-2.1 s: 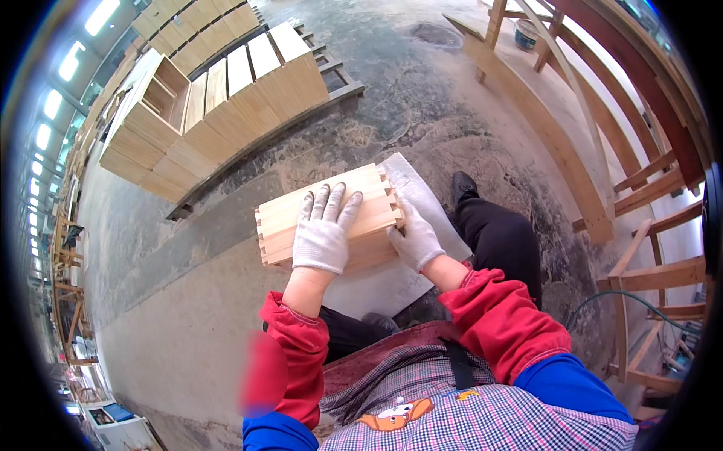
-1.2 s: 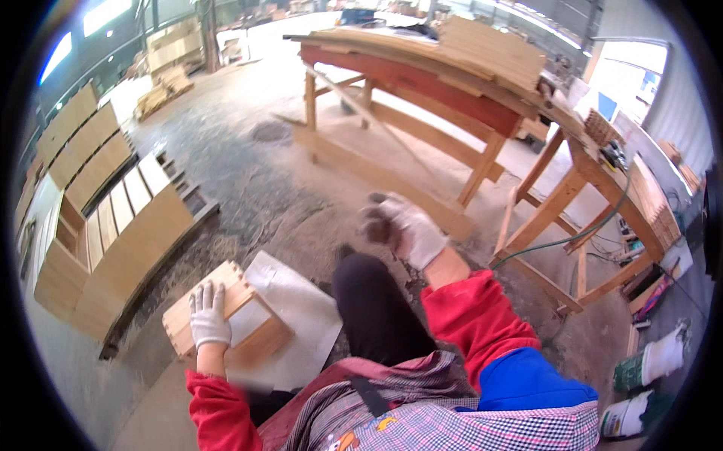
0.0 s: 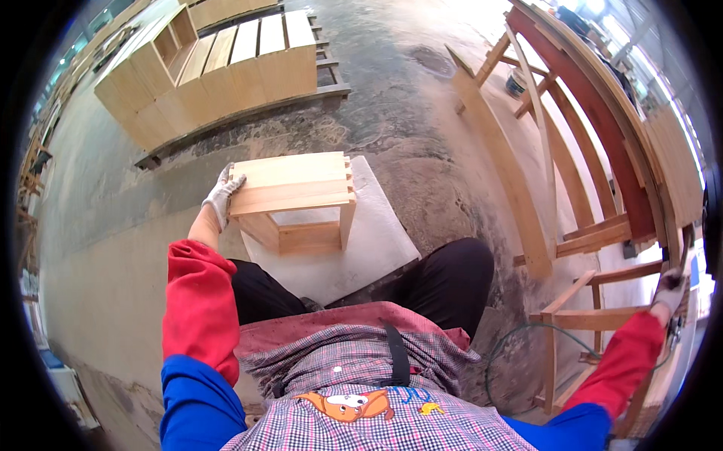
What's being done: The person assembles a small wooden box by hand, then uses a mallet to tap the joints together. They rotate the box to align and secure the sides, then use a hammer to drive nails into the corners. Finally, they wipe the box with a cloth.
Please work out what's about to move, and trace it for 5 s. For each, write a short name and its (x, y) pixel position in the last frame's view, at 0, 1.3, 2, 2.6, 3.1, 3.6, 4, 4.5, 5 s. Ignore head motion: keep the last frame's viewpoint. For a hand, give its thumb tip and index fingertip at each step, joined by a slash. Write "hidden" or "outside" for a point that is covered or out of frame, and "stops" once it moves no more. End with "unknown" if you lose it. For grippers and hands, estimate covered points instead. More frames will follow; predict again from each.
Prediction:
red-headed mallet with wooden handle: (687, 246) (371, 191) (393, 123) (364, 176) (369, 158) (372, 145) (365, 151) (374, 169) (360, 166)
left hand: (244, 175)/(234, 163) (250, 178)/(238, 163) (311, 185)/(297, 156) unknown
right hand: (683, 276)/(681, 270) (387, 238)/(387, 246) (434, 226)/(442, 207) (413, 237)/(423, 225) (404, 217)/(415, 211) (405, 196)/(419, 194) (407, 212)/(416, 204) (406, 230)/(416, 219) (403, 222)/(414, 210)

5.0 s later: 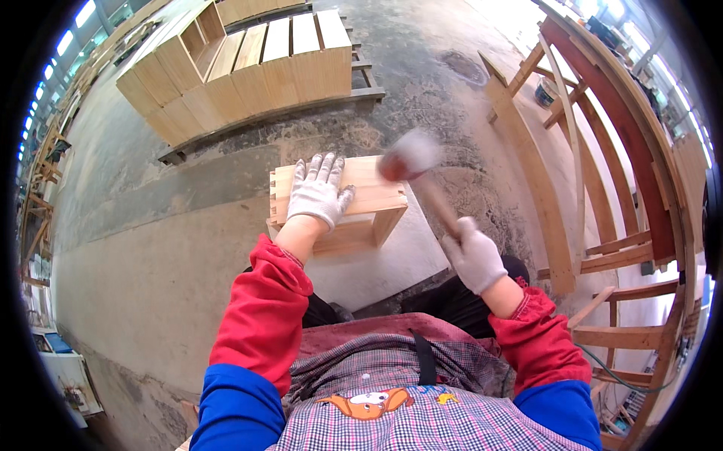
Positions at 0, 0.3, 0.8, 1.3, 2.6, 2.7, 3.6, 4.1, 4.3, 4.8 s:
dovetailed wooden box frame: (341, 202) (342, 200) (343, 196) (346, 196) (354, 191) stops
red-headed mallet with wooden handle: (427, 185) (455, 90) (411, 171) (382, 90) (360, 144) (323, 193) (332, 73) (336, 113) (319, 168) (326, 193)
right hand: (447, 236)/(457, 224) (470, 184)/(480, 177) (432, 221)/(447, 216) (418, 205)/(419, 181) (364, 230)/(371, 215) (368, 236)/(379, 223) (345, 170)/(361, 166) (354, 217)/(368, 204) (369, 213)/(385, 203) (379, 229)/(391, 221)

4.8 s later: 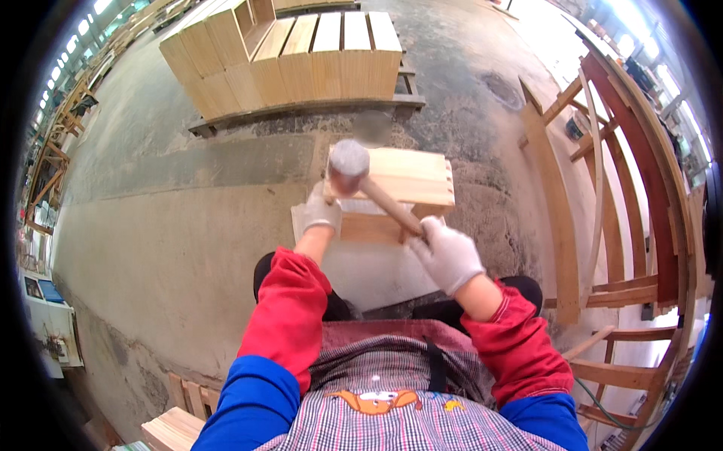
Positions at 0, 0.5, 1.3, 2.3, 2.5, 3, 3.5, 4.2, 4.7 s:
dovetailed wooden box frame: (390, 193) (381, 188) (309, 206) (377, 190) stops
red-headed mallet with wooden handle: (371, 189) (509, 214) (409, 221) (451, 205) (462, 207) (474, 235) (552, 163) (516, 154) (516, 129)
left hand: (332, 197)/(326, 181) (341, 218)/(325, 205) (339, 206)/(338, 208) (301, 205)/(331, 192) (324, 192)/(345, 192) (410, 198)/(411, 194) (381, 171)/(366, 141) stops
right hand: (416, 233)/(428, 227) (499, 249)/(494, 255) (424, 277)/(422, 271) (448, 244)/(450, 247) (458, 228)/(456, 237) (477, 267)/(466, 273) (539, 268)/(539, 245) (499, 227)/(505, 219) (493, 199)/(501, 193)

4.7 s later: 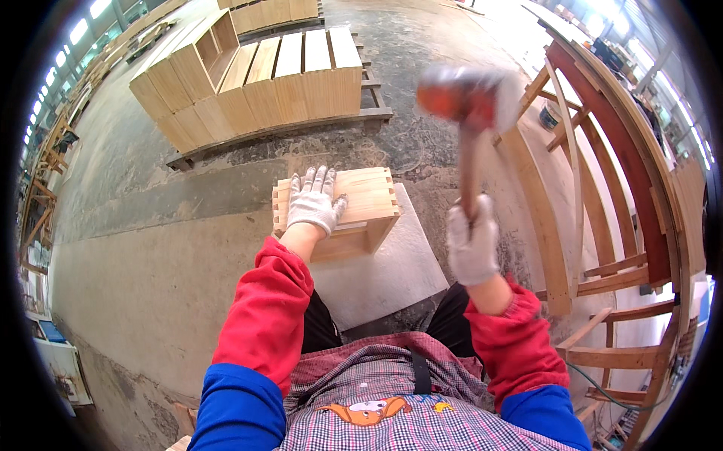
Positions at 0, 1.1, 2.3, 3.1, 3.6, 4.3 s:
dovetailed wooden box frame: (339, 210) (339, 211) hidden (344, 208) (343, 208) (358, 200)
red-headed mallet with wooden handle: (469, 138) (414, 190) (438, 161) (407, 180) (406, 181) (320, 215)
right hand: (451, 211)/(460, 203) (433, 238)/(446, 236) (456, 232)/(465, 230) (423, 227)/(439, 227) (418, 227)/(432, 227) (362, 261)/(372, 248)

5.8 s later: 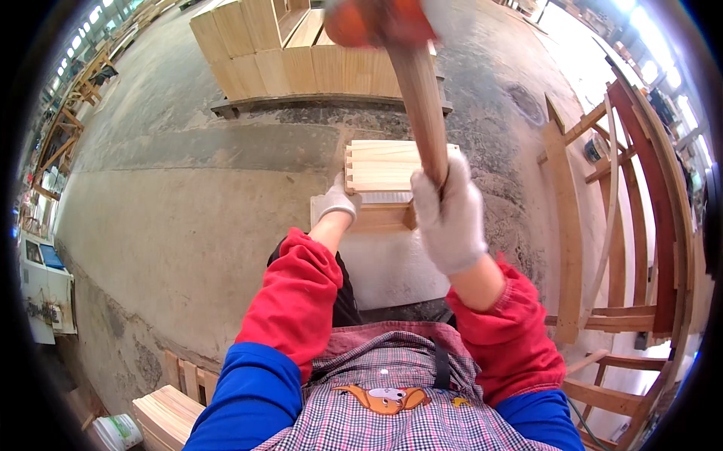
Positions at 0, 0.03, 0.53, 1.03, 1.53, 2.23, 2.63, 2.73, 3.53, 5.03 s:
red-headed mallet with wooden handle: (411, 70) (419, 99) (432, 82) (400, 87) (400, 97) (374, 149) (393, 106) (379, 138) (360, 85) (518, 151)
left hand: (354, 193)/(347, 175) (355, 192)/(347, 175) (356, 192)/(346, 173) (351, 190)/(342, 177) (351, 190)/(342, 180) (357, 184)/(348, 174) (353, 189)/(345, 182) (357, 188)/(349, 180) (349, 190)/(339, 187) (396, 191)/(405, 151)
right hand: (413, 188)/(424, 180) (412, 196)/(424, 187) (424, 192)/(438, 185) (418, 201)/(430, 194) (421, 198)/(433, 193) (408, 197)/(422, 195) (406, 176)/(419, 175) (410, 192)/(422, 193) (410, 193)/(424, 185) (527, 230)/(535, 228)

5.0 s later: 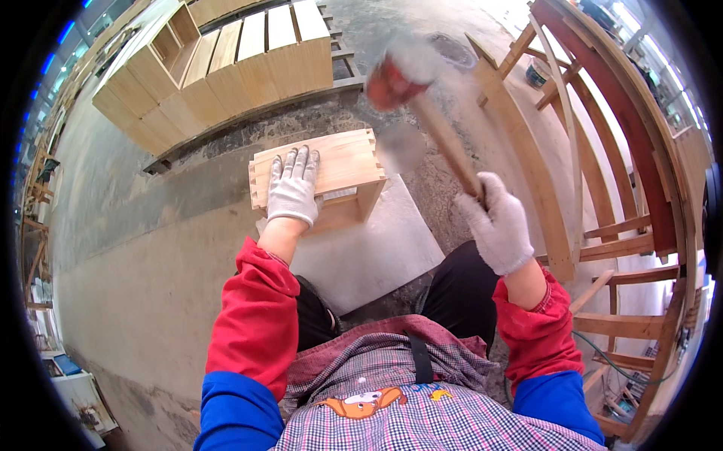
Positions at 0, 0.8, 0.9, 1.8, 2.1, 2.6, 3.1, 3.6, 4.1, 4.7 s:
dovetailed wooden box frame: (321, 183) (319, 178) (319, 174) (329, 196) (326, 196) (330, 198) (337, 198) stops
red-headed mallet with wooden handle: (425, 110) (401, 130) (414, 128) hidden hidden hidden hidden hidden hidden hidden
metal claw hammer with dark grip: hidden hidden hidden hidden hidden hidden (285, 449) (308, 427) (288, 422) (222, 285)
left hand: (319, 196)/(313, 152) (320, 194)/(315, 150) (319, 193)/(313, 149) (312, 197)/(318, 170) (311, 170)/(328, 143) (324, 199)/(340, 173) (195, 302)/(173, 281) (306, 429)/(299, 437) (302, 420)/(303, 423) (257, 300)/(230, 283)
right hand: (463, 199)/(474, 192) (424, 194)/(435, 194) (431, 189)/(440, 195) (691, 288)/(686, 289) (672, 285)/(664, 270) (561, 225)/(543, 225) (469, 206)/(449, 207) (445, 195)/(435, 196) (432, 230)/(427, 232) (388, 296)/(380, 277)

